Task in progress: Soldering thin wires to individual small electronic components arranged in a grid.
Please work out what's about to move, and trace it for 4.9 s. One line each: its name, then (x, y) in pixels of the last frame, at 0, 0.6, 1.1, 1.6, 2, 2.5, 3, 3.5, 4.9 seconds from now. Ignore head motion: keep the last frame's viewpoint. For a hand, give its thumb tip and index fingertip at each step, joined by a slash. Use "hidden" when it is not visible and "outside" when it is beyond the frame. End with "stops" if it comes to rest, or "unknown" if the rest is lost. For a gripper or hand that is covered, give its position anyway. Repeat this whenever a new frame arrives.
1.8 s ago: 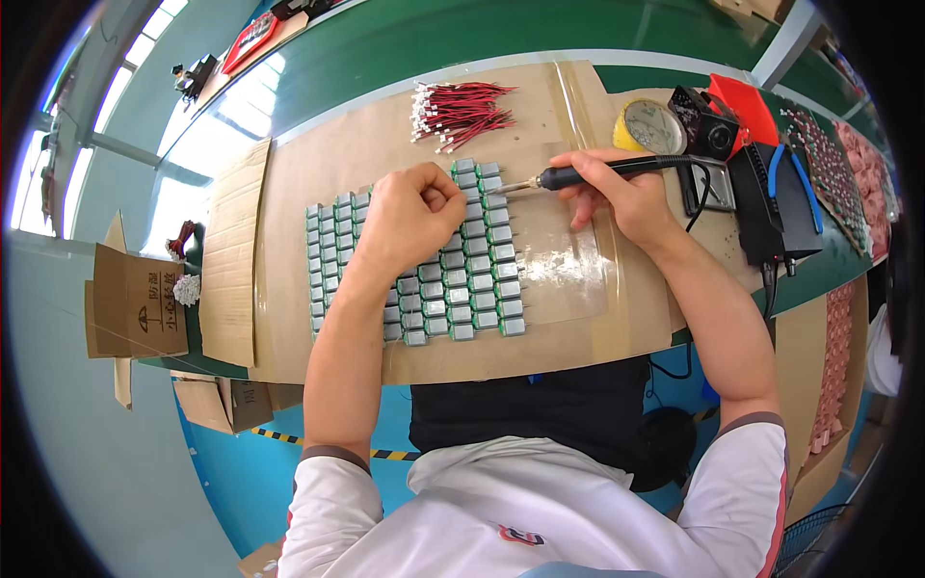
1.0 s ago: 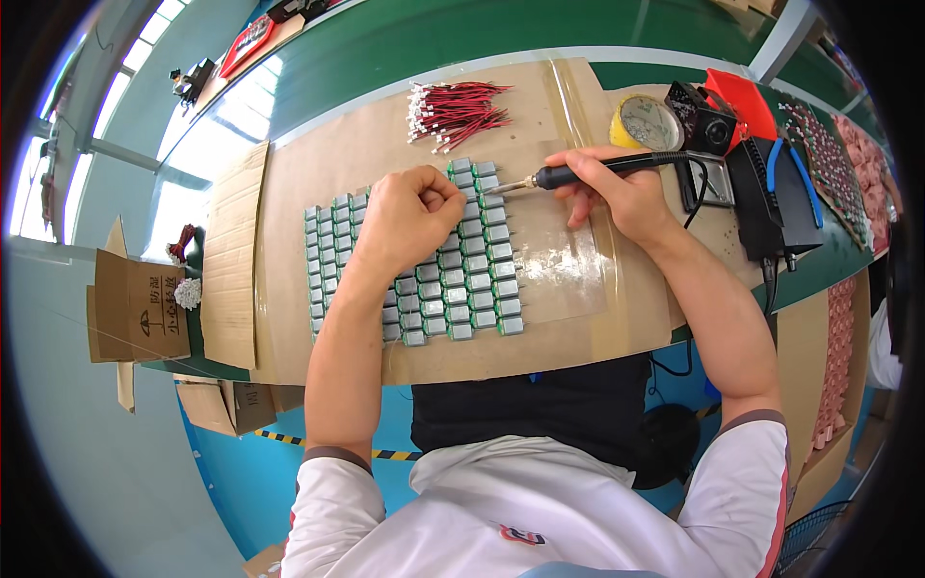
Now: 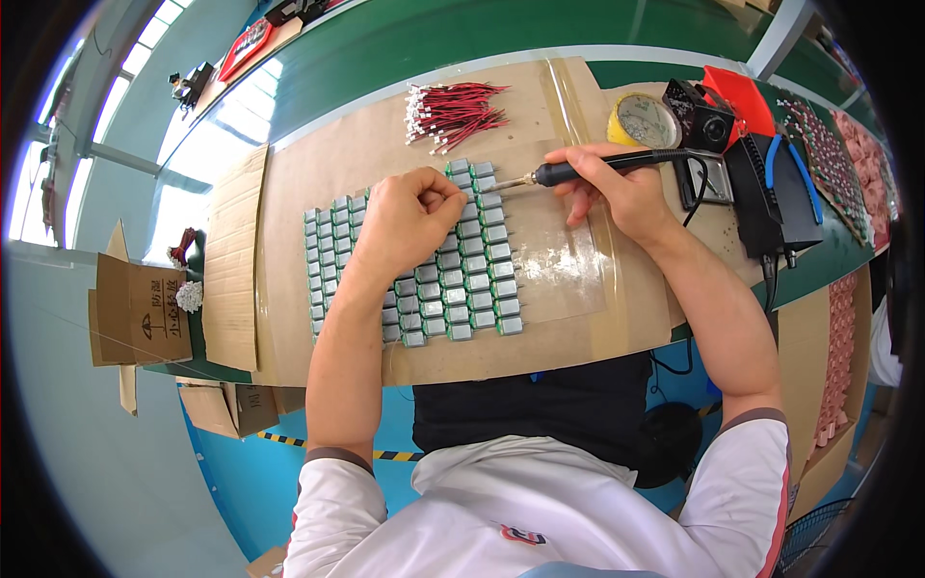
black soldering iron: (564, 172) (568, 178) (568, 179) (567, 179) (567, 180) (567, 179) (574, 176) (578, 186) (569, 191)
thin solder wire: (470, 197) (474, 203) (474, 204) (476, 204) (477, 203) (478, 203) (449, 171) (460, 209) (463, 214)
left hand: (457, 200)/(449, 203) (459, 209)/(452, 210) (462, 210)/(454, 209) (466, 210)/(456, 208) (466, 209)/(458, 207) (466, 208)/(461, 204) (446, 175)/(422, 196) (449, 214)/(444, 215) (451, 218)/(445, 220)

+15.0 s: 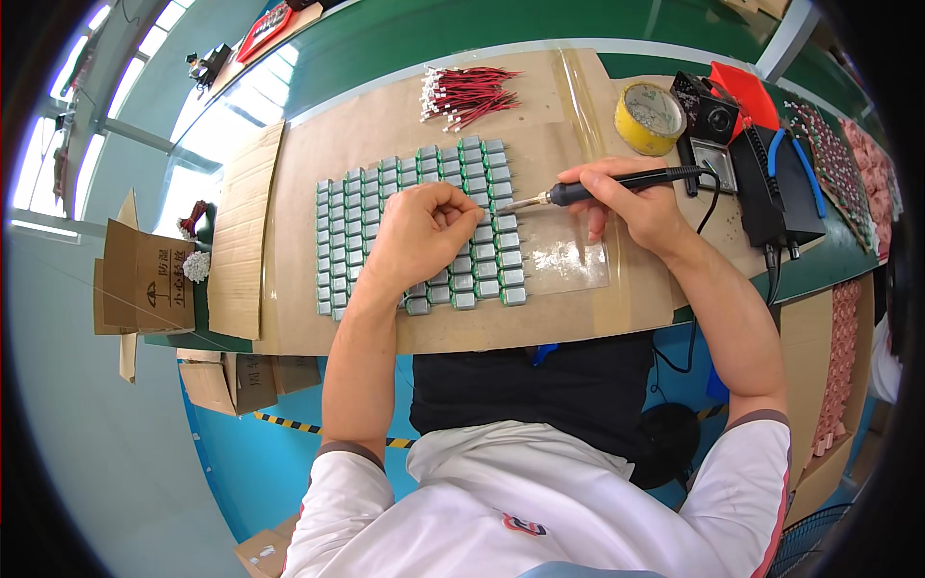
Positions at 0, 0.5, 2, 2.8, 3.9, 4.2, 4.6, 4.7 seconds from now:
right hand: (585, 178)/(563, 181) (595, 165)/(569, 169) (595, 188)/(571, 189) (592, 190)/(569, 189) (597, 192)/(572, 193) (595, 195)/(571, 194) stops

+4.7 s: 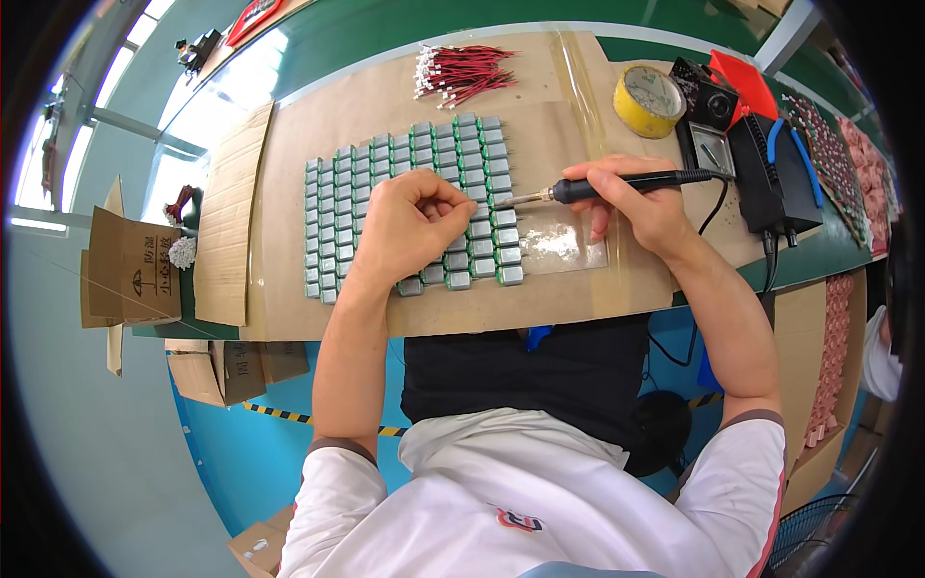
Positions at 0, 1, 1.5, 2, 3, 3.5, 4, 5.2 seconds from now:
black soldering iron: (582, 189) (581, 188) (585, 188) (585, 192) (584, 194) hidden hidden (590, 208)
thin solder wire: (480, 204) (484, 204) (467, 179) (474, 207) (480, 211) (483, 212) (486, 211) (476, 220)
left hand: (465, 209)/(461, 209) (471, 209)/(468, 205) (462, 184)/(453, 186) (462, 209)/(457, 212) (464, 215)/(462, 215) (469, 215)/(463, 214) (471, 215)/(467, 213) (463, 224)/(460, 226)

